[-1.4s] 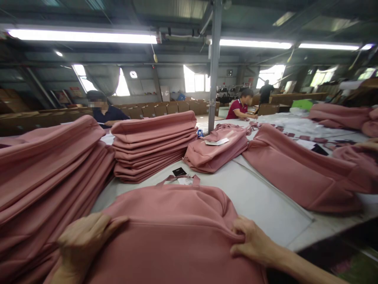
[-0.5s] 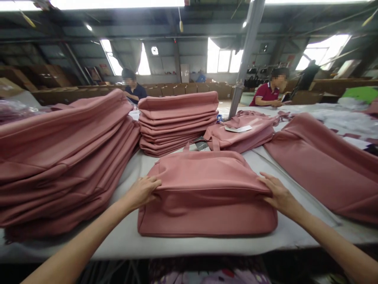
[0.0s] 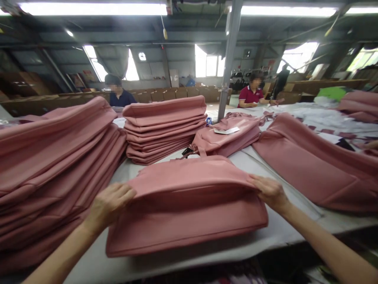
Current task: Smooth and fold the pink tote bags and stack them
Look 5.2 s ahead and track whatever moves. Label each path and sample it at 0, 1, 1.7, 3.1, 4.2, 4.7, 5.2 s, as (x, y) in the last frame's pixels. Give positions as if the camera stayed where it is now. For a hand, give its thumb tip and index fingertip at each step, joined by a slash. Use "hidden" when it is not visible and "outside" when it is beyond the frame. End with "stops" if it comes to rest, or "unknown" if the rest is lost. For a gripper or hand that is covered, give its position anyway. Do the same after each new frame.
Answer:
pink tote bag: (188, 201) (186, 199) (195, 195) (186, 192) (177, 197) stops
left hand: (128, 202)/(133, 205) (215, 229)/(217, 225) (210, 218)/(209, 210) (133, 231)/(135, 236) (101, 240)/(107, 245) (115, 248)/(114, 249) (113, 251)/(117, 244)

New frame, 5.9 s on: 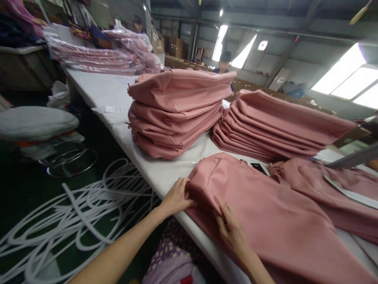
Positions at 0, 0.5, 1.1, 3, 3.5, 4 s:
pink tote bag: (269, 217) (261, 216) (245, 212) hidden (333, 240) hidden
left hand: (191, 195)/(190, 187) (185, 192)/(186, 191) (207, 230)/(216, 207) unknown
right hand: (219, 215)/(215, 200) (214, 222)/(208, 207) unknown

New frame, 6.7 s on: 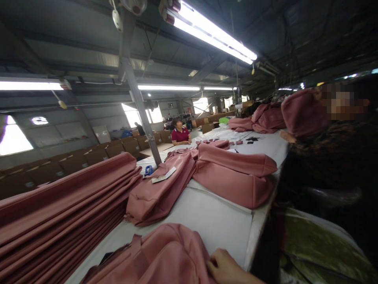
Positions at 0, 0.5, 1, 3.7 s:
pink tote bag: (151, 262) (155, 262) outside outside
right hand: (210, 264)/(213, 276) (219, 251)/(221, 263) outside/(212, 263) unknown

